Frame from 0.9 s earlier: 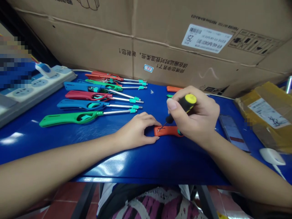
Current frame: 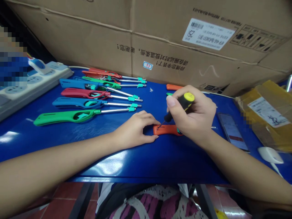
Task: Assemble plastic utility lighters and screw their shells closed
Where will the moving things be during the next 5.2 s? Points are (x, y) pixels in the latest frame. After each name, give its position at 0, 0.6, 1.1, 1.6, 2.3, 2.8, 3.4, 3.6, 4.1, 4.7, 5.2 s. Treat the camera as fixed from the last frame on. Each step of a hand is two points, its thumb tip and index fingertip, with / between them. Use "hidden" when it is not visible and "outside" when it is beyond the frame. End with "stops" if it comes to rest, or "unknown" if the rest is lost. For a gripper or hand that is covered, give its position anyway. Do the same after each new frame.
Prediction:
right hand: (166, 98)/(173, 108) (165, 109)/(151, 97) (171, 115)/(160, 105) (170, 117)/(166, 109) (173, 117)/(167, 101) (174, 115)/(162, 104) (169, 121)/(162, 108) (176, 122)/(155, 108) (168, 117)/(159, 103) (169, 112)/(159, 99) (169, 114)/(159, 95)

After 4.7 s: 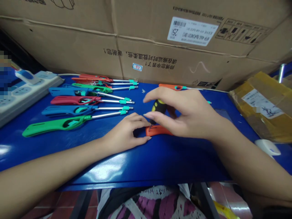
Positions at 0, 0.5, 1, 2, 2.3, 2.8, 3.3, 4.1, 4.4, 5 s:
black and yellow screwdriver: (157, 109) (157, 109) (158, 113) (159, 110) (159, 114) (157, 114) (157, 118) (166, 109) (178, 98) (169, 113)
orange utility lighter: (163, 131) (158, 131) (165, 130) (165, 130) (170, 139) (170, 143) (170, 143) (163, 131) (164, 130) (162, 134)
left hand: (149, 136)/(154, 129) (149, 136)/(152, 128) (150, 136)/(154, 129) (150, 137)/(154, 129) (150, 136)/(154, 129) (151, 137)/(156, 132) (151, 138)/(156, 129) (149, 136)/(148, 128) (147, 136)/(148, 129) (147, 138)/(152, 130)
right hand: (150, 114)/(143, 101) (149, 116)/(142, 97) (155, 116)/(136, 105) (155, 113)/(145, 102) (151, 118)/(145, 112) (150, 121)/(136, 114) (154, 126)/(137, 123) (163, 106)/(158, 102) (179, 97)/(185, 94) (173, 117)/(167, 114)

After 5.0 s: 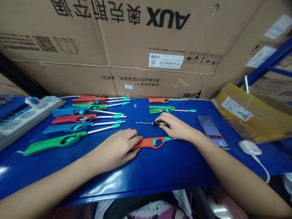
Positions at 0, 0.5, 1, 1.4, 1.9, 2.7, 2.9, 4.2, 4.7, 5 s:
black and yellow screwdriver: (154, 123) (159, 127) (153, 129) (155, 129) (164, 129) (167, 117) (172, 117) stops
orange utility lighter: (151, 143) (136, 134) (155, 101) (162, 101) (162, 104) stops
green lighter shell half: (160, 111) (160, 111) (160, 111) (160, 111) (161, 110) (152, 139) (148, 144) (150, 143) stops
green lighter shell half: (161, 108) (161, 108) (161, 108) (161, 108) (164, 108) (154, 133) (148, 134) (152, 158) stops
clear lighter fuel tank: (156, 111) (156, 111) hidden hidden hidden (151, 138) (144, 144) (142, 143) (141, 138) (143, 139)
metal nozzle tube with wires: (182, 111) (182, 111) (182, 111) (182, 111) (184, 110) (182, 137) hidden hidden hidden hidden
left hand: (137, 148)/(142, 141) (133, 138)/(128, 139) (153, 106)/(149, 105) (160, 103)/(157, 100) (161, 112)/(160, 109) (150, 140)/(154, 132) (143, 136)/(145, 134) (144, 148)/(144, 140) (140, 140)/(142, 137) (141, 141)/(143, 137)
right hand: (160, 127)/(155, 125) (178, 105)/(174, 110) (158, 134)/(153, 129) (161, 132)/(156, 130) (172, 130)/(168, 129) (172, 119)/(165, 115) (159, 135)/(158, 129) (155, 143)/(154, 138) (157, 137)/(158, 139) (157, 137)/(159, 138)

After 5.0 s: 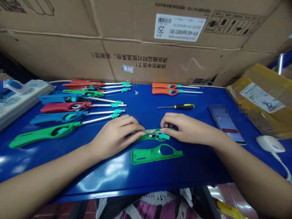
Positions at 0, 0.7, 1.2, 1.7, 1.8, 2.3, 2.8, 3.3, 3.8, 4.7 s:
green lighter shell half: (155, 135) (154, 120) (151, 119) stops
green lighter shell half: (156, 155) (156, 155) (156, 155) (156, 155) (156, 155) (156, 155) (156, 155) (156, 155) (155, 148) (149, 136)
clear lighter fuel tank: (145, 132) (144, 136) (144, 132) (144, 132) (145, 133) (144, 133) (139, 127) (145, 130) (145, 126) (145, 126)
metal nozzle tube with wires: hidden (177, 137) (160, 134) (160, 134) (160, 134) (160, 134) (166, 130) (173, 133) (173, 133) (177, 128)
small teal trigger piece: (165, 136) (162, 138) (162, 138) (162, 138) (162, 138) (162, 138) (162, 138) (165, 136) (167, 127) (169, 123)
left hand: (143, 134)/(146, 130) (143, 139)/(147, 134) (143, 136)/(146, 131) (144, 137)/(147, 132) (144, 137)/(147, 133) (145, 136)/(148, 133) (142, 130)/(142, 127) (146, 147)/(147, 138) (146, 154)/(145, 146) (140, 142)/(139, 135)
right hand: (162, 130)/(163, 131) (162, 117)/(164, 116) (156, 134)/(159, 134) (159, 133)/(162, 135) (159, 133)/(162, 135) (160, 133)/(163, 136) (160, 132)/(163, 132) (169, 137)/(163, 137) (168, 123)/(170, 125) (175, 131)/(177, 129)

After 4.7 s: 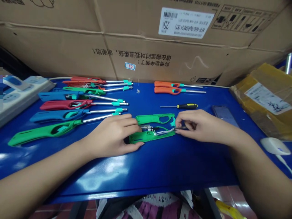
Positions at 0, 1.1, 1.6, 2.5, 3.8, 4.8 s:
metal nozzle tube with wires: (181, 128) (176, 132) (175, 132) (171, 134) stops
left hand: (142, 142)/(141, 134) (145, 141)/(147, 130) (145, 140)/(149, 129) (146, 141)/(151, 130) (146, 141)/(151, 132) (145, 141)/(151, 133)
right hand: (179, 131)/(180, 129) (176, 133)/(176, 135) (174, 134)/(177, 134) (167, 139)/(165, 137) (167, 143)/(169, 144) (177, 135)/(177, 136)

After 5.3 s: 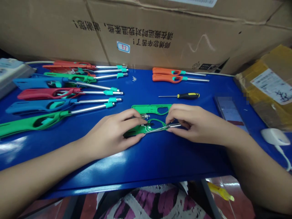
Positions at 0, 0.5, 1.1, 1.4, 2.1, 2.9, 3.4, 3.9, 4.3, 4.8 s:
metal nozzle tube with wires: (174, 125) (171, 126) (171, 126) (170, 126) (167, 129) (177, 130) (177, 130) (177, 130) (177, 130) hidden
small teal trigger piece: hidden hidden hidden hidden hidden (172, 114) (174, 116) (175, 118) (156, 124) (156, 125)
left hand: (142, 134)/(148, 124) (142, 134)/(147, 125) (142, 134)/(147, 126) (142, 134)/(147, 125) (142, 132)/(149, 125) (140, 128)/(148, 126) (142, 131)/(147, 127) (141, 130)/(146, 127) stops
right hand: (170, 130)/(168, 127) (167, 131)/(166, 130) (167, 131)/(166, 132) (168, 131)/(166, 131) (166, 132)/(160, 132) (174, 119)/(174, 114) (175, 119)/(174, 116) (180, 118)/(174, 117) (162, 126)/(165, 126) (169, 125)/(169, 130)

